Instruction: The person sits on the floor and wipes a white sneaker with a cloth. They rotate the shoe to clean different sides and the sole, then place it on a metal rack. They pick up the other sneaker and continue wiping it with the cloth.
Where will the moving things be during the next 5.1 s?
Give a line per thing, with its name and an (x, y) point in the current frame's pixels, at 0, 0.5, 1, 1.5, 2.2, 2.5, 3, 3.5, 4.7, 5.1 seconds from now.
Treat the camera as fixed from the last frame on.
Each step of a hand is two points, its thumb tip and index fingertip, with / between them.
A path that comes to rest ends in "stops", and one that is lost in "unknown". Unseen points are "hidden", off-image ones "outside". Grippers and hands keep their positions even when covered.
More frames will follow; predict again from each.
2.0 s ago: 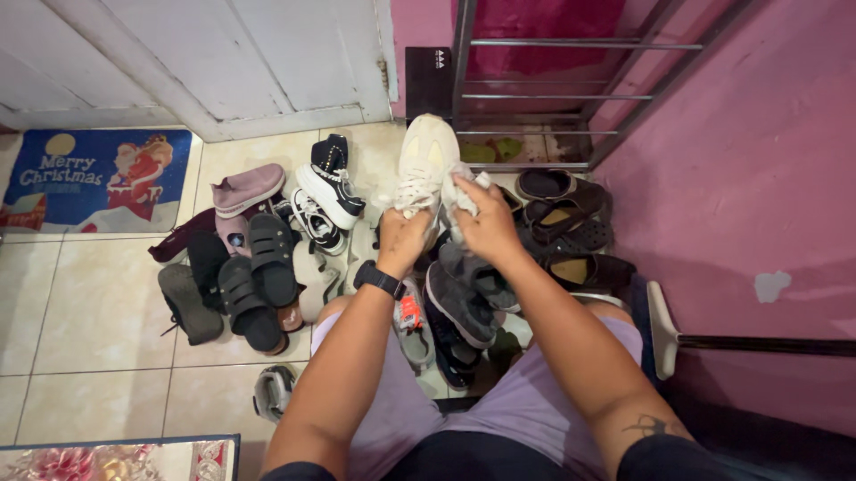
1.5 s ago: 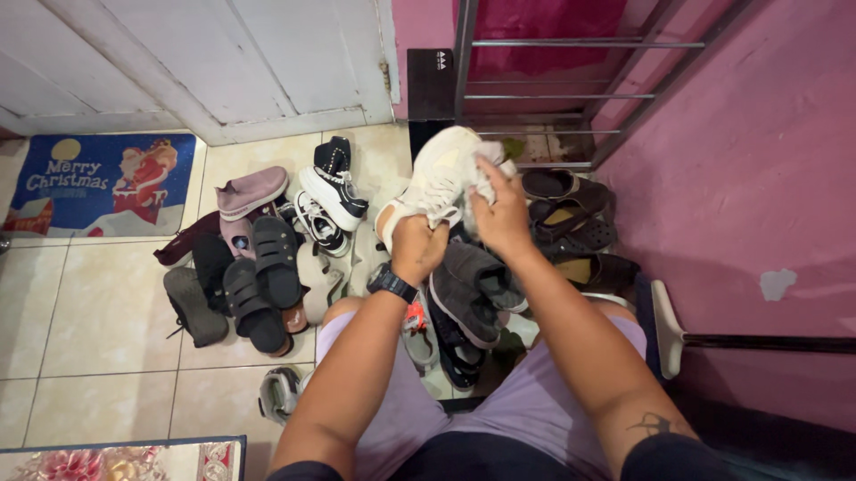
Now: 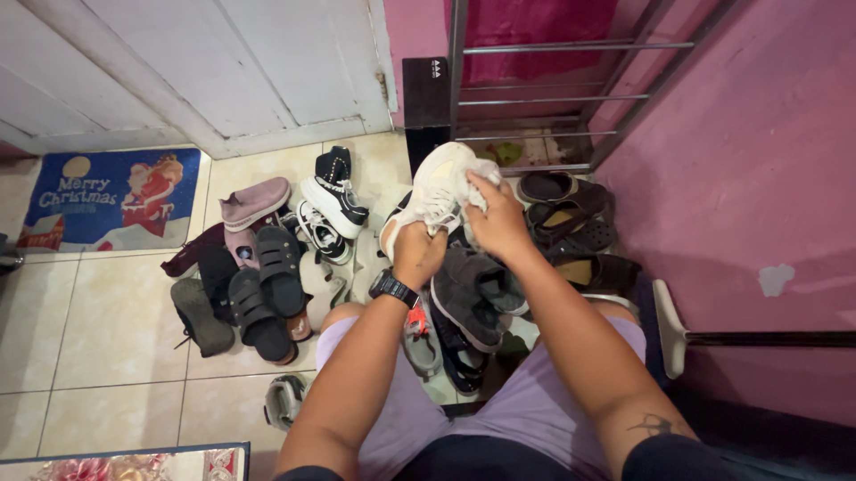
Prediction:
white sneaker with tan heel: (428, 196) (432, 190) (430, 200) (430, 207) (430, 205) (431, 204) (428, 209) (425, 205) (418, 180) (417, 180)
white cleaning cloth: (476, 184) (483, 176) (495, 155) (481, 180) (495, 159) (496, 155) (488, 170) (474, 187) (473, 177) (456, 223)
left hand: (445, 229)/(442, 231) (448, 228)/(445, 232) (448, 232)/(449, 233) (450, 241)/(455, 237) (454, 243)/(457, 236) (454, 242)/(456, 239) (452, 243)/(454, 243) (450, 243)/(452, 242) (425, 208)/(426, 199) (420, 205)/(420, 197)
right hand: (470, 202)/(474, 168) (474, 191)/(481, 159) (481, 189)/(482, 154) (474, 207)/(466, 172) (484, 192)/(479, 159) (489, 191)/(482, 158) (486, 200)/(471, 171) (479, 205)/(463, 179) (472, 192)/(479, 156) (454, 213)/(457, 183)

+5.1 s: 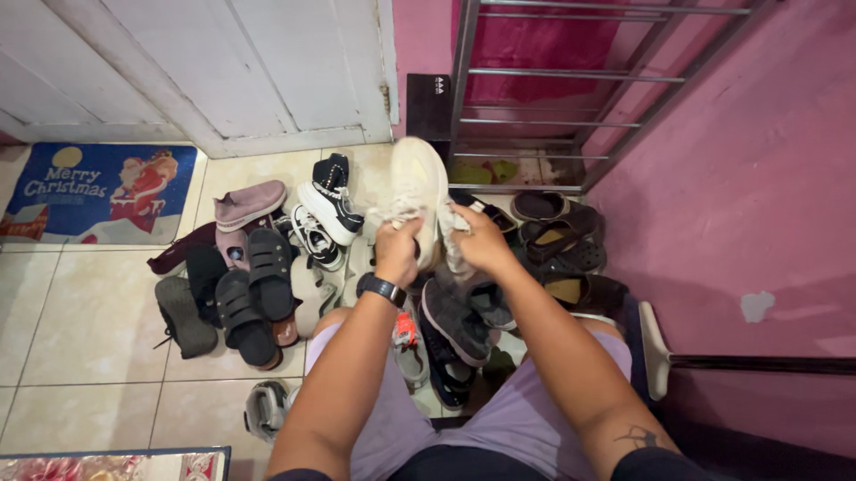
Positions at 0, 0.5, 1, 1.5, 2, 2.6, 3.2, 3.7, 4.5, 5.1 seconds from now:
white sneaker with tan heel: (419, 194) (440, 210) (451, 195) (444, 222) (445, 209) (406, 205) (409, 209) (409, 216) (402, 224) (392, 228)
white cleaning cloth: (455, 238) (476, 255) (489, 242) (487, 242) (485, 241) (471, 189) (478, 175) (485, 184) (451, 203) (441, 200)
left hand: (421, 218)/(421, 210) (411, 224)/(426, 208) (410, 206)/(428, 217) (390, 209)/(436, 214) (403, 210)/(430, 202) (427, 218)/(432, 216) (436, 219)/(437, 214) (446, 229)/(446, 215) (447, 241)/(446, 237) (437, 238)/(438, 225)
right hand: (453, 227)/(457, 199) (450, 242)/(448, 212) (464, 223)/(469, 205) (457, 264)/(456, 207) (462, 233)/(471, 207) (465, 214)/(468, 184) (467, 213)/(468, 182) (478, 216)/(467, 189) (461, 233)/(441, 217) (456, 238)/(436, 220)

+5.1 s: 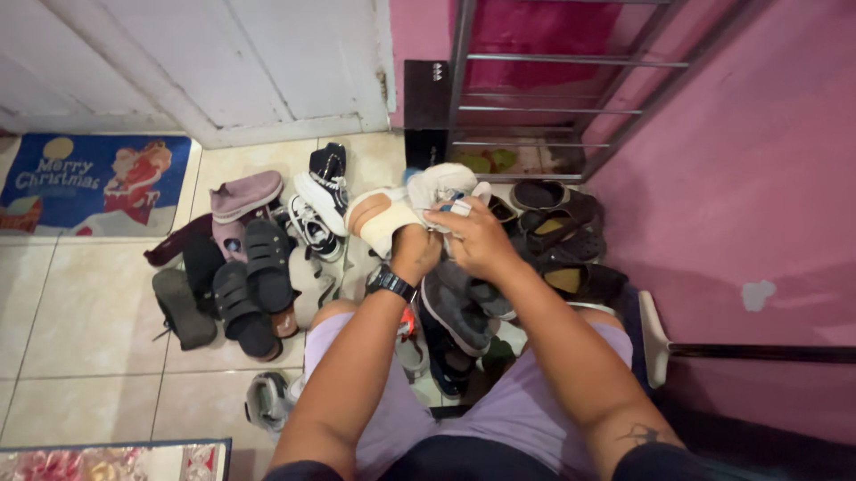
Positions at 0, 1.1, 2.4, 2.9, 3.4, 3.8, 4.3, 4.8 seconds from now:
white sneaker with tan heel: (392, 216) (424, 216) (454, 209) (479, 201) (490, 212) (491, 223) (489, 239) (473, 212)
white cleaning cloth: (443, 188) (498, 189) (493, 227) (520, 219) (529, 224) (532, 229) (532, 232) (522, 151)
left hand: (438, 227)/(438, 214) (456, 239)/(461, 228) (420, 202)/(446, 198) (434, 225)/(441, 211) (463, 247)/(468, 242) (472, 274)/(482, 261) (483, 291)/(494, 273) (481, 265)/(485, 241)
right hand: (458, 227)/(437, 209) (496, 206)/(477, 193) (473, 192)/(480, 176) (509, 178)/(520, 165) (518, 178)/(523, 167) (512, 191)/(517, 177) (503, 202)/(508, 184) (508, 175)/(512, 155)

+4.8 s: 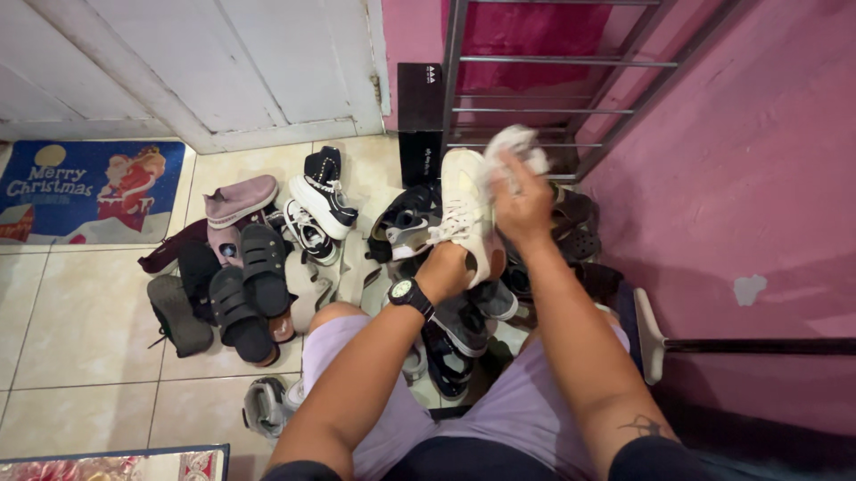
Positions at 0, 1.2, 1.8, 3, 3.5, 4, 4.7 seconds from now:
white sneaker with tan heel: (465, 214) (413, 191) (396, 187) (452, 206) (435, 217) (424, 192) (422, 185)
white cleaning cloth: (512, 152) (450, 184) (451, 205) (492, 219) (471, 218) (481, 181) (474, 172)
left hand: (475, 266)/(478, 242) (400, 191)/(413, 184) (376, 191)/(396, 172) (420, 237)/(446, 211) (439, 223)/(462, 218) (426, 210)/(430, 215) (415, 204)/(421, 210)
right hand: (498, 176)/(502, 156) (431, 226)/(422, 210) (445, 223)/(451, 211) (492, 190)/(479, 164) (493, 183)/(477, 171) (494, 180)/(498, 156) (460, 201)/(471, 167)

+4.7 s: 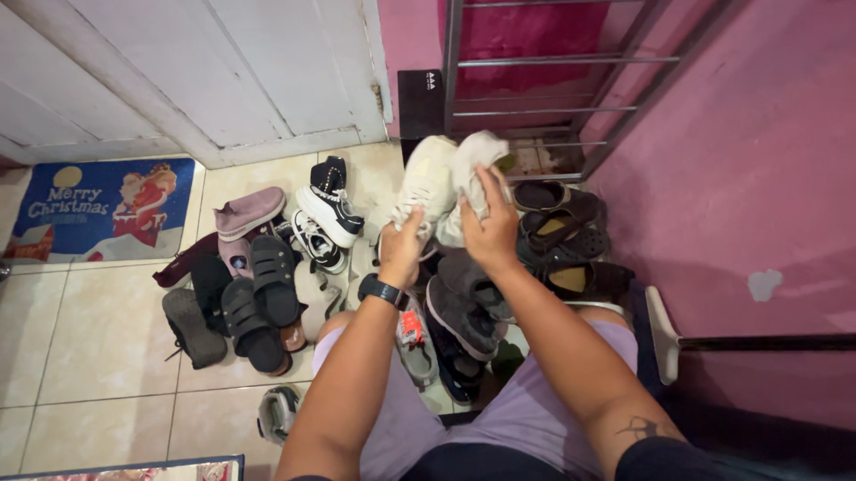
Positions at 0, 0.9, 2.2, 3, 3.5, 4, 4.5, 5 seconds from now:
white sneaker with tan heel: (424, 191) (417, 199) (426, 193) (436, 194) (430, 207) stops
white cleaning cloth: (473, 176) (446, 193) (448, 212) (473, 198) (475, 194) (472, 184) stops
left hand: (418, 210)/(424, 216) (420, 213)/(429, 212) (425, 216)/(434, 212) (425, 213)/(428, 212) (439, 221)/(443, 224) (436, 220)/(442, 220) (434, 223)/(438, 228) (437, 223)/(436, 232)
right hand: (461, 206)/(470, 172) (441, 227)/(436, 194) (435, 224)/(439, 195) (468, 192)/(479, 173) (465, 200)/(482, 167) (454, 208)/(468, 173) (460, 203)/(473, 173) (463, 209)/(472, 174)

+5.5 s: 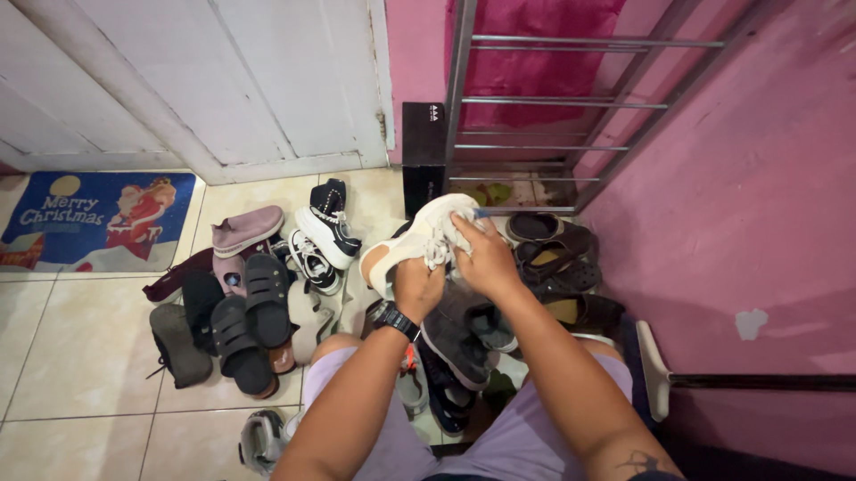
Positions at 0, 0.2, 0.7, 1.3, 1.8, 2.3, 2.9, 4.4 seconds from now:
white sneaker with tan heel: (420, 238) (420, 234) (414, 245) (413, 247) (427, 227) (428, 224) (442, 238) (468, 252)
white cleaning cloth: (456, 231) (473, 212) (467, 249) (466, 232) (462, 221) (470, 218) (471, 282) (514, 276)
left hand: (442, 256)/(444, 251) (445, 258)/(446, 254) (440, 268)/(443, 261) (441, 271)/(445, 259) (416, 237)/(421, 229) (408, 234)/(413, 225) (417, 239)/(430, 231) (471, 305)/(475, 267)
right hand: (461, 243)/(459, 209) (470, 234)/(472, 201) (467, 240)/(460, 209) (462, 246)/(452, 219) (460, 231)/(467, 206) (465, 229)/(476, 201) (454, 226)/(461, 219) (486, 219)/(498, 216)

